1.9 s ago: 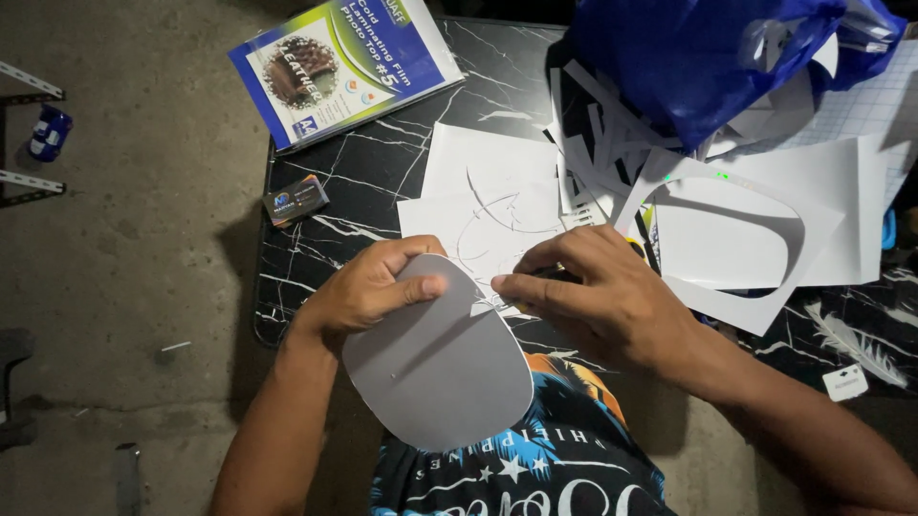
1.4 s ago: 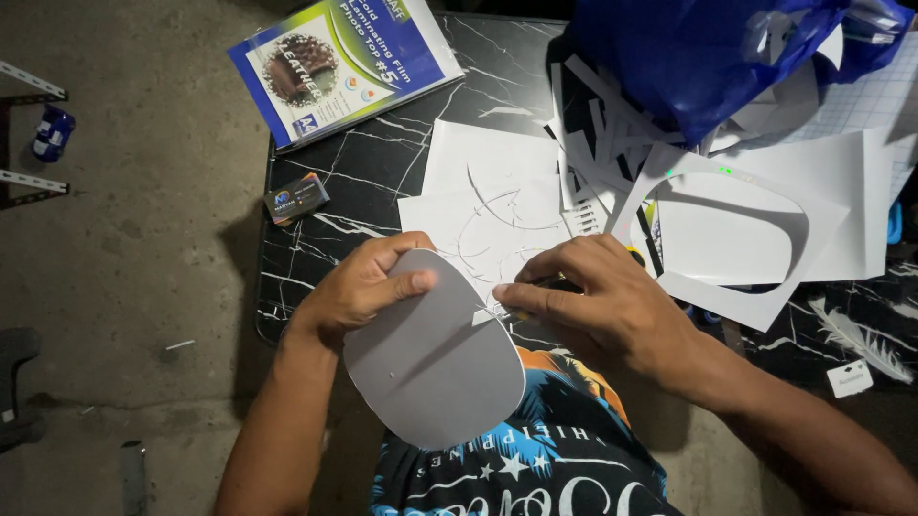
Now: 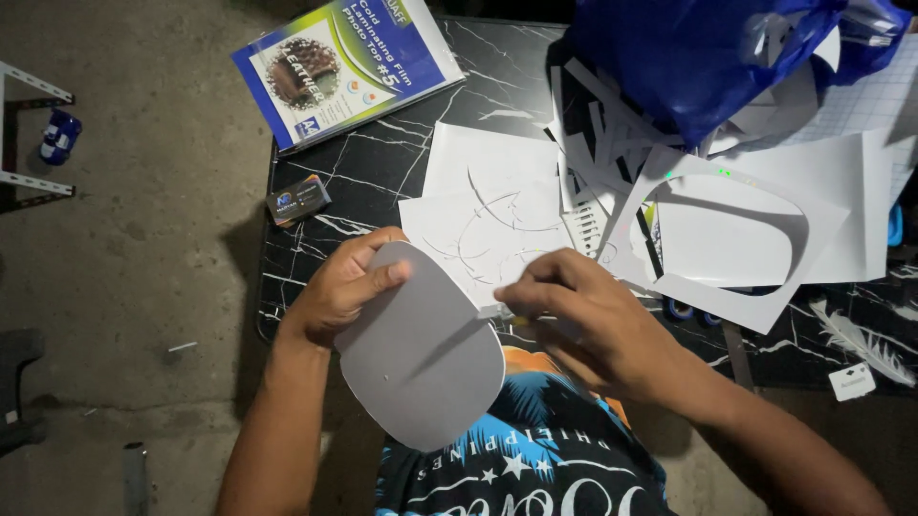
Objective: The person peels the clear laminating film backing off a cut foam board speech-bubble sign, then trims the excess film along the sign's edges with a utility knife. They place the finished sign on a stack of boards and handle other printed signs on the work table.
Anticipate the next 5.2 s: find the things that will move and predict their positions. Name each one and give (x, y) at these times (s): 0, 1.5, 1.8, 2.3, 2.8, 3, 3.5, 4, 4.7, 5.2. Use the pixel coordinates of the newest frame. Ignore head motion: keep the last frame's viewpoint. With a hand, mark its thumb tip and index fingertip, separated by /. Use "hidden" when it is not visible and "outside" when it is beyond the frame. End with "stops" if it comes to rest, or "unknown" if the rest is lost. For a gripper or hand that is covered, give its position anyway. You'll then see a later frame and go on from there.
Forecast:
white speech-bubble foam board sign: (420, 348) (421, 347) (414, 343) (423, 300) (438, 314) (434, 314) (433, 317) (429, 312) stops
yellow and black utility knife: (545, 305) (552, 303) (550, 315) (552, 223) (541, 196) (544, 202) (550, 217) (555, 227) (548, 223) (549, 235)
left hand: (406, 264)/(419, 266) (409, 263)/(413, 275) (396, 258)/(398, 269) (367, 202)/(379, 189) (385, 218)/(398, 190) (380, 218)/(392, 194) (376, 219)/(388, 197) (371, 216)/(380, 191) (367, 221)/(377, 197) (361, 220)/(369, 196)
right hand: (526, 341)/(499, 299) (515, 344)/(491, 306) (510, 358)/(489, 318) (528, 266)/(487, 229) (496, 237)/(468, 218) (501, 245)/(470, 223) (511, 248)/(473, 228) (520, 258)/(479, 232) (504, 255)/(470, 227) (503, 265)/(473, 236)

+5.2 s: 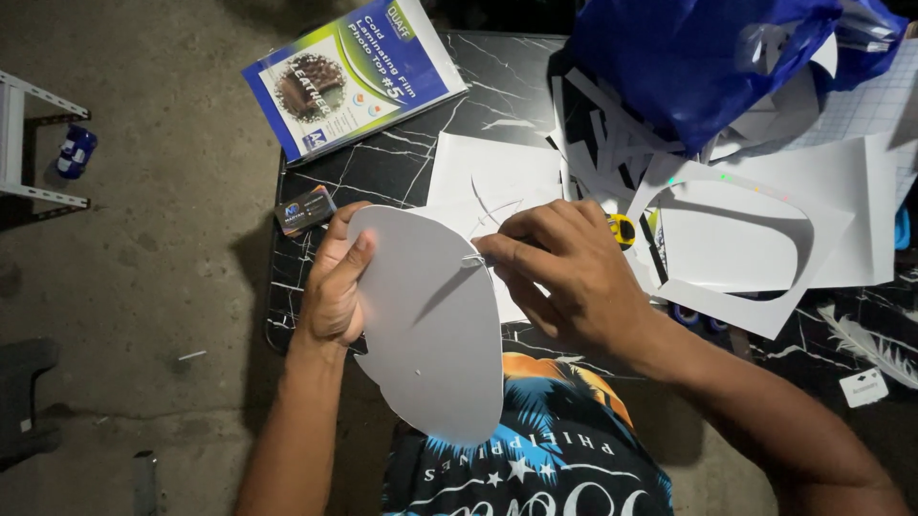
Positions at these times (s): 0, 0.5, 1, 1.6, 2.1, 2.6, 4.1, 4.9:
yellow and black utility knife: (549, 244) (542, 259) (531, 277) (528, 246) (527, 256) (523, 266) (499, 220) (513, 233)
left hand: (366, 234)/(373, 212) (361, 237)/(367, 214) (347, 240)/(352, 212) (345, 241)/(350, 215) (348, 240)/(354, 215) (343, 240)/(351, 219) (344, 255)/(342, 219) (348, 253)/(353, 221)
right hand: (505, 274)/(475, 247) (503, 282)/(475, 254) (489, 302)/(466, 267) (489, 272)/(456, 244) (483, 282)/(458, 255) (478, 290)/(457, 263) (461, 254)/(435, 232) (477, 261)/(449, 240)

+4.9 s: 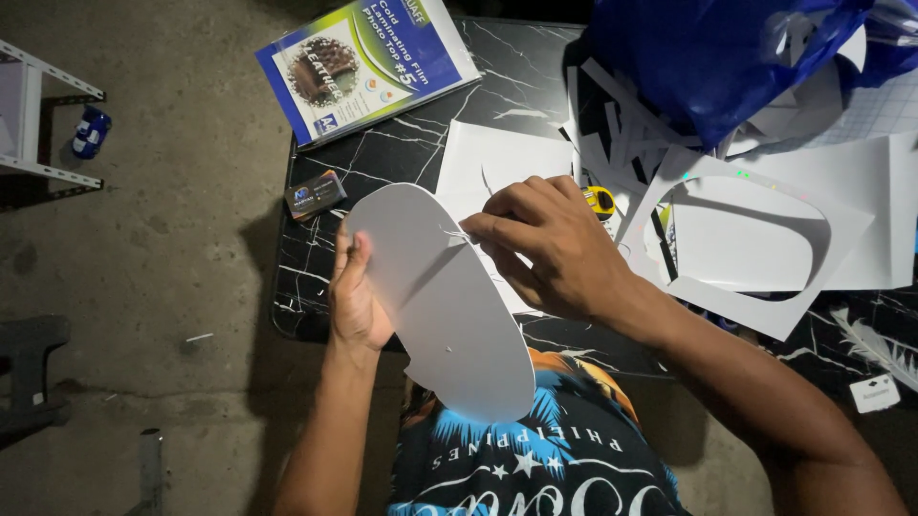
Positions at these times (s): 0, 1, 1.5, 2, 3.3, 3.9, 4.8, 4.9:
white speech-bubble foam board sign: (439, 302) (433, 298) (431, 297) (431, 298) (428, 296) (417, 292) (422, 273) (420, 286)
yellow and black utility knife: (529, 219) (537, 238) (538, 249) (544, 261) (563, 295) (562, 278) (561, 366) (548, 379)
left hand: (360, 236)/(365, 203) (354, 232)/(365, 207) (352, 233)/(364, 206) (352, 234)/(363, 206) (352, 236)/(355, 207) (333, 245)/(341, 223) (319, 244)/(324, 190) (341, 212)/(352, 187)
right hand: (491, 248)/(463, 225) (499, 273)/(469, 243) (502, 285)/(475, 254) (502, 297)/(478, 265) (528, 334)/(501, 301) (553, 292)/(537, 269) (502, 364)/(507, 348) (501, 366)/(510, 348)

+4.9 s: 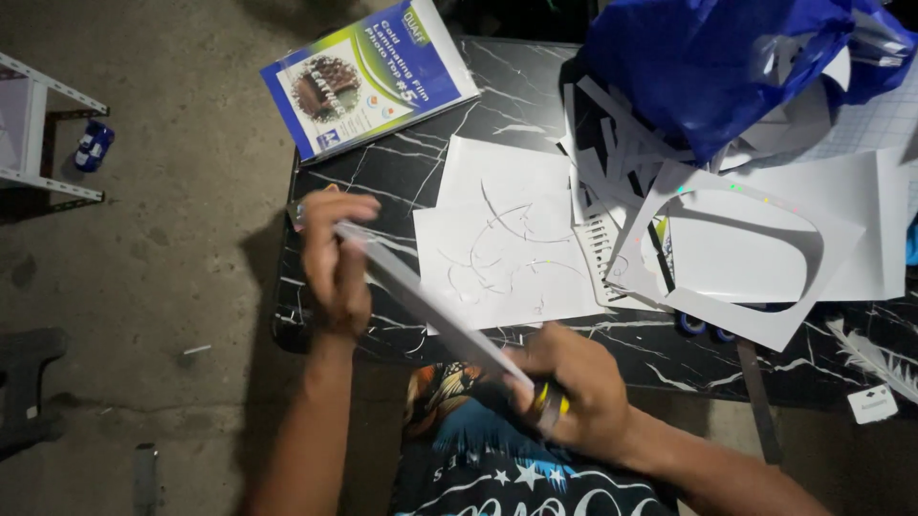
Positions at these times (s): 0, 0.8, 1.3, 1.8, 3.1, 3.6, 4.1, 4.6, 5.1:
white speech-bubble foam board sign: (427, 307) (471, 331) (471, 330) (473, 329) (468, 335) (464, 331) (465, 338) (472, 347) (470, 347)
yellow and black utility knife: (549, 398) (530, 261) (537, 274) (546, 278) (545, 299) (557, 317) (562, 311) (522, 297) (517, 302)
left hand: (356, 236)/(365, 213) (416, 205)/(420, 229) (417, 205)/(420, 229) (411, 203)/(416, 226) (408, 212)/(414, 236) (401, 211)/(407, 234) (398, 214)/(402, 237) (413, 221)/(413, 240) (411, 224)/(412, 242)
right hand: (504, 386)/(513, 367) (477, 283)/(484, 276) (485, 293)/(491, 290) (495, 294)/(503, 294) (496, 317)/(496, 314) (507, 339)/(507, 336) (536, 357)/(526, 310) (489, 343)/(497, 312) (486, 356)/(491, 313)

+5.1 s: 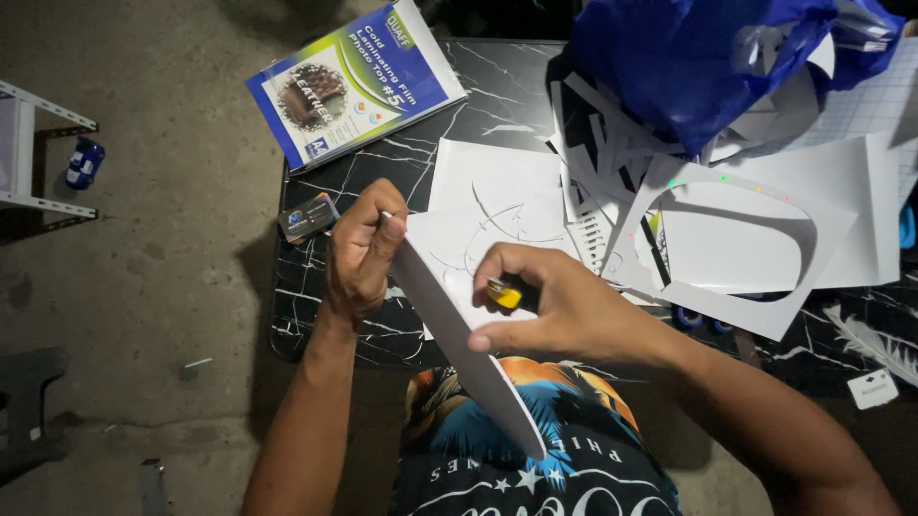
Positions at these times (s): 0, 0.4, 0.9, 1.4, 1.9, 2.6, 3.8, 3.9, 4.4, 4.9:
white speech-bubble foam board sign: (460, 341) (462, 335) (464, 334) (463, 333) (463, 334) (455, 328) (444, 325) stops
yellow and black utility knife: (505, 294) (540, 306) (552, 284) (554, 282) (558, 290) (556, 294) (562, 315) (564, 320) (536, 330) (587, 297)
left hand: (394, 220)/(398, 238) (391, 215)/(395, 238) (394, 211)/(400, 239) (398, 210)/(400, 238) (397, 212)/(402, 240) (387, 212)/(389, 236) (369, 216)/(379, 242) (366, 218)/(378, 242) (366, 220)/(375, 247) (360, 225)/(373, 250)
right hand: (474, 350)/(480, 306) (543, 308)/(515, 300) (502, 316)/(502, 310) (500, 318)/(503, 311) (506, 323)/(509, 315) (503, 328)/(503, 314) (515, 343)/(519, 339) (519, 348)/(518, 341) (503, 383)/(513, 309) (537, 301)/(543, 278)

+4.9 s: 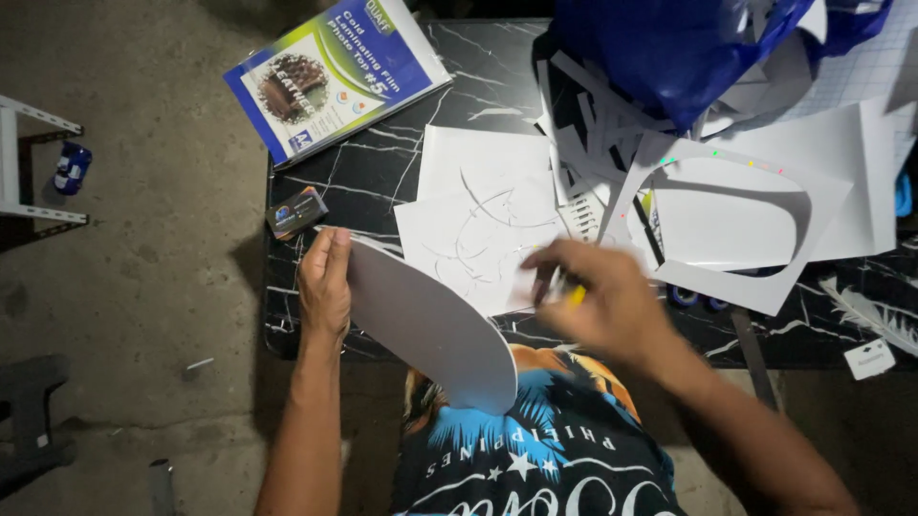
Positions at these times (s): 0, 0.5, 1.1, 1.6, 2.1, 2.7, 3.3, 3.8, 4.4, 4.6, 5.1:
white speech-bubble foam board sign: (427, 324) (425, 321) (434, 279) (441, 292) (424, 334) (429, 342) stops
yellow and black utility knife: (571, 291) (567, 276) (562, 282) (582, 290) (588, 307) (553, 256) (550, 251) (550, 257) (551, 262) (552, 264) (556, 269)
left hand: (339, 231)/(355, 255) (336, 235)/(349, 261) (499, 299)/(495, 238) (420, 211)/(395, 172) (423, 215)/(392, 249) (469, 233)/(437, 250) (473, 236)/(445, 251) (471, 235)/(439, 254) stops
right hand: (521, 299)/(526, 275) (523, 281)/(514, 259) (527, 294)/(519, 285) (541, 300)/(527, 289) (562, 324)/(546, 307) (532, 276)/(513, 275) (532, 270)/(508, 270) (533, 274)/(509, 274) (533, 280)/(510, 279) (537, 280)/(513, 279) (540, 284)/(519, 282)

